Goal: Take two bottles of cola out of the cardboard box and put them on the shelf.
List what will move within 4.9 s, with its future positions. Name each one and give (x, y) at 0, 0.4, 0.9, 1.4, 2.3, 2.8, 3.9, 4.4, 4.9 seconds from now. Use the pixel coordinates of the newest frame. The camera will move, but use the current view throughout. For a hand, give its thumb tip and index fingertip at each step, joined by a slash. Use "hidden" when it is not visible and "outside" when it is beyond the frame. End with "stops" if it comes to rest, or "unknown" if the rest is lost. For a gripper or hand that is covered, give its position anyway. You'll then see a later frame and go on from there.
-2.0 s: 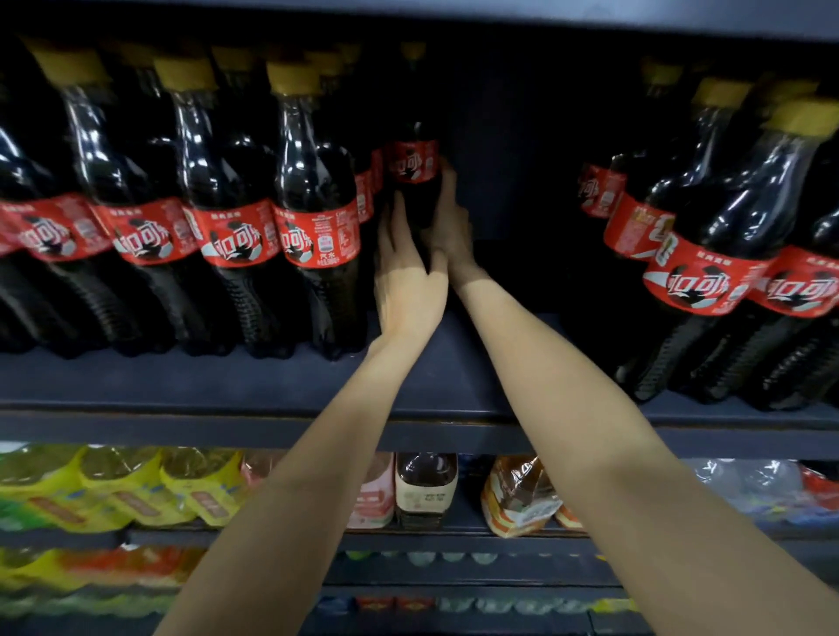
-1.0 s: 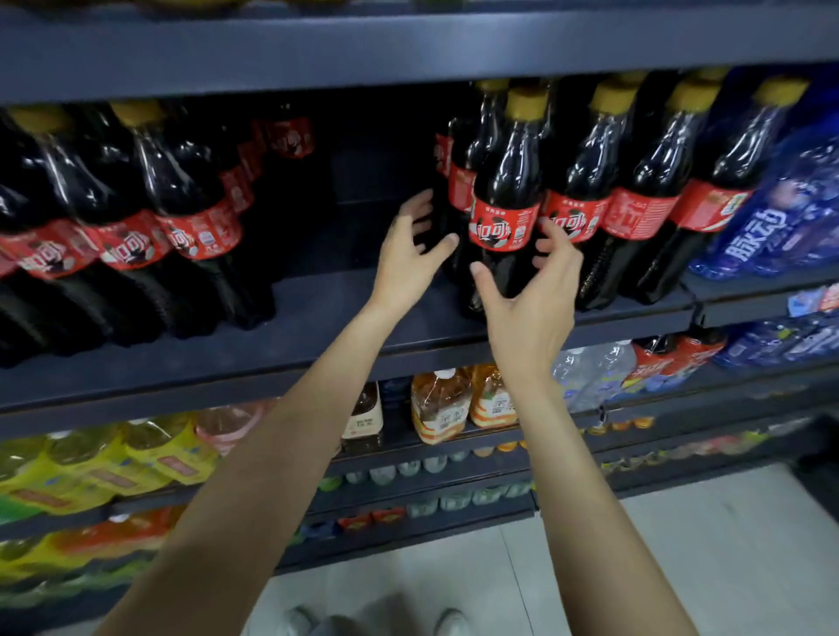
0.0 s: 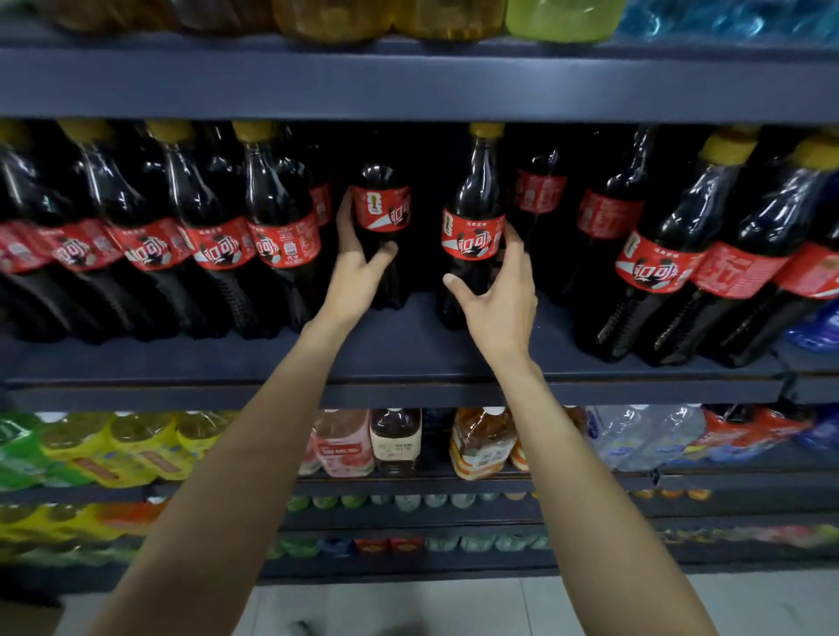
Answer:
cola bottle with yellow cap: (381, 210) (383, 208) (373, 183) (368, 182) (325, 204) hidden hidden hidden hidden
cola bottle with yellow cap: (472, 236) (471, 232) (470, 223) (468, 222) (364, 208) (379, 205) stops
cola bottle with yellow cap: (539, 191) (539, 191) (539, 191) (539, 191) (539, 191) (539, 191) (436, 258) (352, 243) (350, 241)
cola bottle with yellow cap: (658, 265) (658, 265) (658, 265) (658, 265) (658, 265) (658, 265) (581, 264) (444, 210) (436, 187)
left hand: (396, 246)/(348, 199) (411, 240)/(351, 208) (394, 229)/(338, 193) (391, 253)/(343, 209) (320, 287)/(253, 244) (459, 288)/(469, 266) (464, 290)/(399, 255) (386, 274)/(317, 252) (377, 316)/(330, 258)
right hand: (445, 275)/(502, 224) (446, 271)/(503, 217) (446, 264)/(500, 209) (444, 265)/(497, 207) (343, 253)/(391, 209) (511, 290)/(513, 260) (533, 290)/(619, 257) (413, 242)/(478, 192) (416, 259)/(467, 195)

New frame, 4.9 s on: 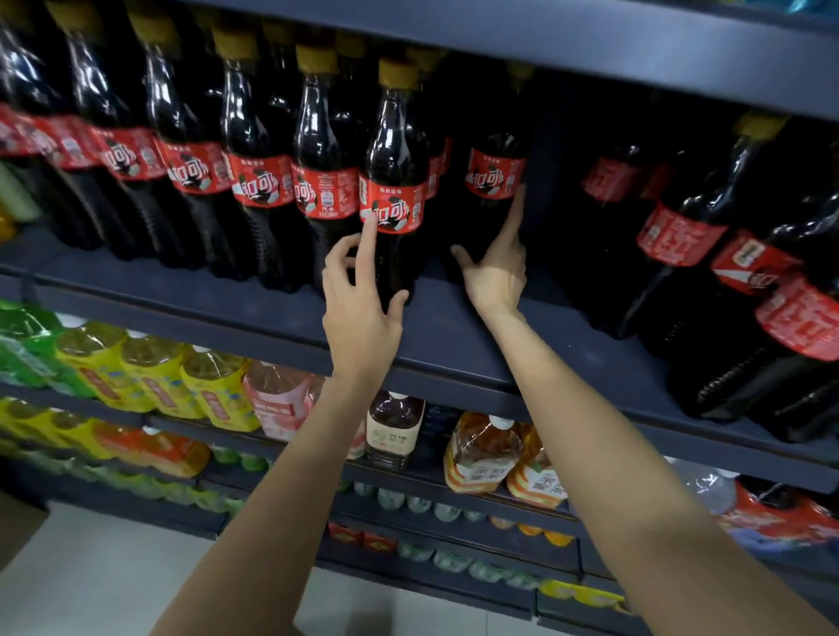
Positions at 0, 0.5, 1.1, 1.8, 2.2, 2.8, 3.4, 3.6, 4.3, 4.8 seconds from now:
cola bottle with yellow cap: (494, 173) (483, 143) (483, 143) (483, 143) (483, 143) (483, 143) hidden hidden hidden hidden
cola bottle with yellow cap: (611, 180) (611, 180) (611, 180) (599, 183) (550, 192) (528, 221) (480, 162) (478, 163) (445, 178) hidden
cola bottle with yellow cap: (679, 236) (679, 236) (679, 236) (661, 236) (604, 234) (616, 227) (558, 191) (558, 190) (484, 192) (482, 186)
left hand: (402, 292)/(367, 217) (402, 293)/(370, 216) (519, 264)/(526, 226) (599, 234)/(576, 166) (557, 245)/(524, 174) (533, 272)/(493, 192) (489, 214)/(445, 169) (484, 233)/(445, 177) (446, 277)/(428, 224) (420, 310)/(411, 266)
right hand: (456, 246)/(525, 189) (455, 208)/(513, 159) (610, 253)/(609, 238) (604, 277)/(710, 231) (555, 278)/(650, 219) (567, 268)/(648, 212) (518, 234)/(583, 182) (517, 234)/(582, 182) (451, 245)/(511, 181) (506, 295)/(529, 256)

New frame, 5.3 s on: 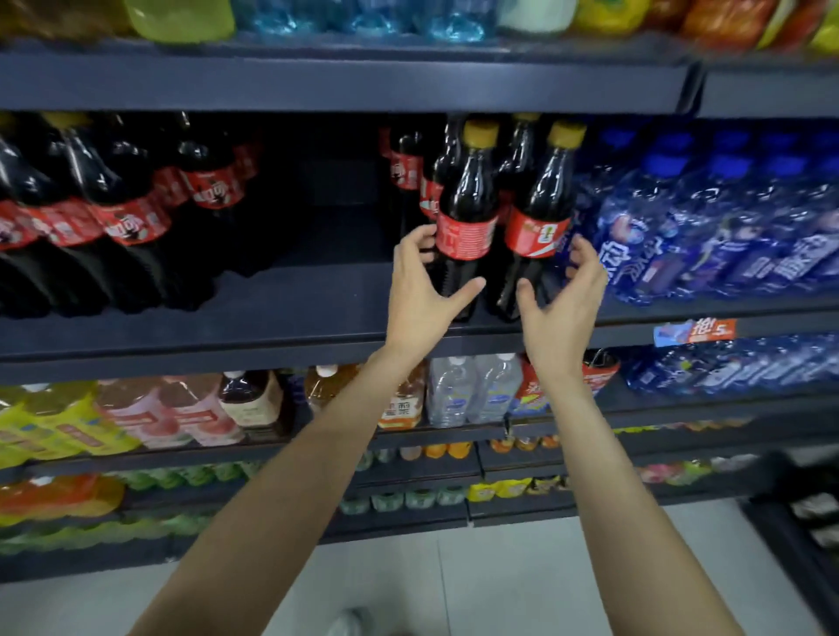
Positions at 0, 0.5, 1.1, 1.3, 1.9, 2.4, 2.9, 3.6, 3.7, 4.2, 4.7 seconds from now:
cola bottle with yellow cap: (465, 236) (421, 239) (227, 244) (226, 246) (119, 277) (194, 270) (306, 209) (290, 165) (290, 154) (283, 143) (269, 161)
cola bottle with yellow cap: (536, 233) (519, 248) (303, 236) (296, 220) (213, 225) (192, 218) stops
left hand: (482, 281)/(436, 230) (449, 284)/(392, 237) (250, 285)/(194, 232) (251, 285)/(196, 229) (159, 314)/(84, 258) (224, 315)/(165, 252) (213, 239)/(192, 211) (228, 243)/(151, 193) (227, 242)/(149, 192) (222, 242)/(159, 203) (348, 218)/(331, 185)
right hand: (522, 281)/(571, 242) (486, 278)/(546, 224) (279, 273)/(329, 212) (274, 254)/(326, 201) (207, 273)/(241, 213) (238, 257)/(255, 203) (277, 228)/(330, 177) (289, 220)/(323, 159) (288, 208)/(321, 151) (289, 200)/(319, 146) (415, 230)/(430, 199)

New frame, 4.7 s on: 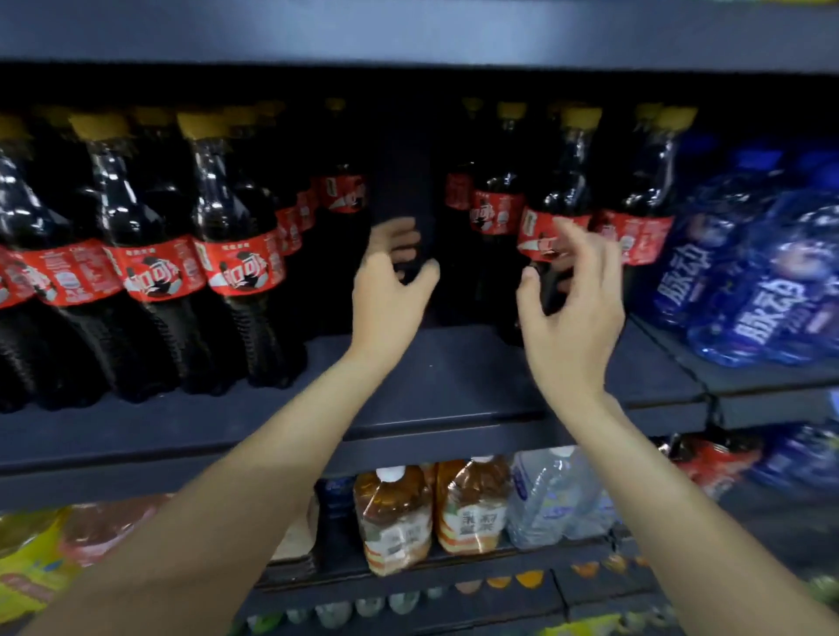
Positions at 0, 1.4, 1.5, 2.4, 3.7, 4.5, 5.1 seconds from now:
cola bottle with yellow cap: (496, 211) (344, 212) (341, 212) (278, 226) hidden hidden hidden
cola bottle with yellow cap: (551, 236) (428, 225) (421, 222) (331, 230) (340, 231) stops
cola bottle with yellow cap: hidden (497, 212) (497, 212) (497, 212) (391, 251) (320, 261) (320, 261)
left hand: (435, 260)/(414, 221) (373, 260)/(312, 211) (374, 279)/(317, 218) (281, 275)/(182, 217) (280, 279)/(189, 220) (396, 305)/(384, 257) (474, 232)/(423, 194)
right hand: (535, 266)/(555, 225) (408, 268)/(453, 192) (401, 265)/(445, 192) (309, 277)/(355, 212) (351, 271)/(416, 223) (418, 278)/(444, 234) (506, 249)/(578, 183)

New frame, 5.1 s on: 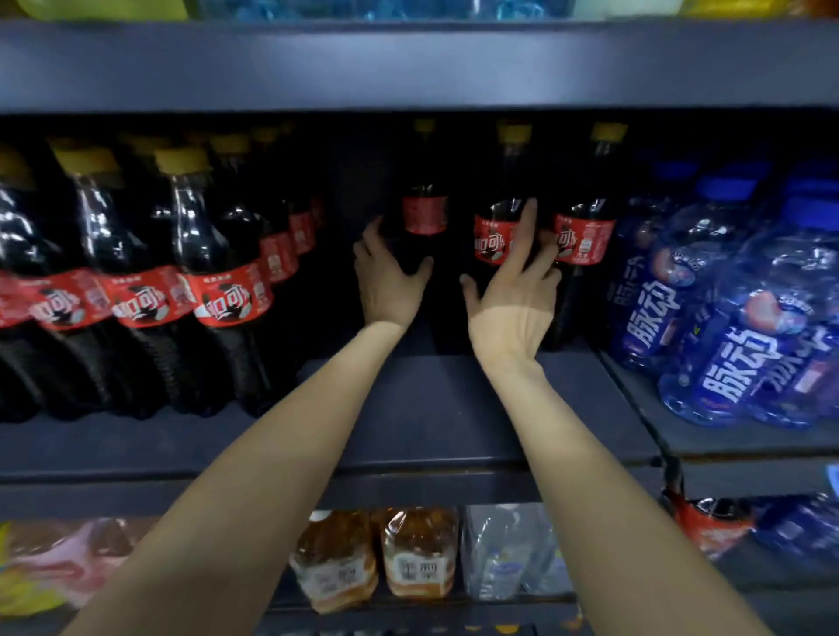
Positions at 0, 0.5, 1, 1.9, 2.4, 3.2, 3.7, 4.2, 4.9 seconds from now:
cola bottle with yellow cap: (423, 214) (406, 214) (391, 215) (355, 213) (342, 216) hidden hidden hidden hidden
cola bottle with yellow cap: (498, 240) (492, 240) (470, 242) (449, 234) (412, 240) (341, 238) (336, 234) (336, 234) hidden
cola bottle with yellow cap: (581, 239) (581, 239) (581, 239) (581, 239) (581, 239) (581, 239) (574, 238) (410, 267) (323, 254)
left hand: (432, 259)/(380, 218) (419, 263)/(378, 201) (415, 256)/(363, 209) (366, 279)/(332, 224) (364, 294)/(342, 239) (259, 316)/(171, 276) (271, 350)/(178, 299) stops
right hand: (460, 280)/(533, 212) (467, 272)/(528, 196) (444, 276)/(506, 196) (426, 274)/(482, 194) (386, 282)/(447, 208) (332, 297)/(374, 226) (543, 284)/(619, 241) (387, 324)/(447, 253) (315, 312)/(362, 248)

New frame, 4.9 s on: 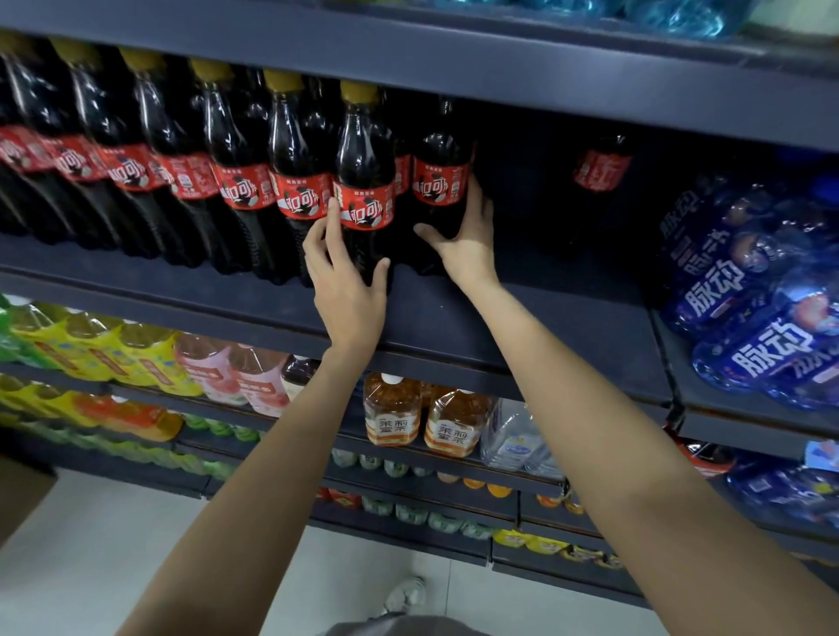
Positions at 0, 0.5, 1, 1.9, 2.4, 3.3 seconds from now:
cola bottle with yellow cap: (602, 169) (602, 169) (579, 176) (432, 213) (423, 214) (424, 213)
left hand: (383, 254)/(329, 202) (473, 237)/(452, 195) (456, 254)/(424, 209) (381, 258)/(302, 210) (371, 260)/(291, 211) (363, 271)/(288, 209)
right hand: (419, 227)/(467, 175) (571, 212)/(596, 196) (539, 204)/(587, 186) (410, 269)/(463, 220) (396, 268)/(450, 214) (440, 207)/(471, 204)

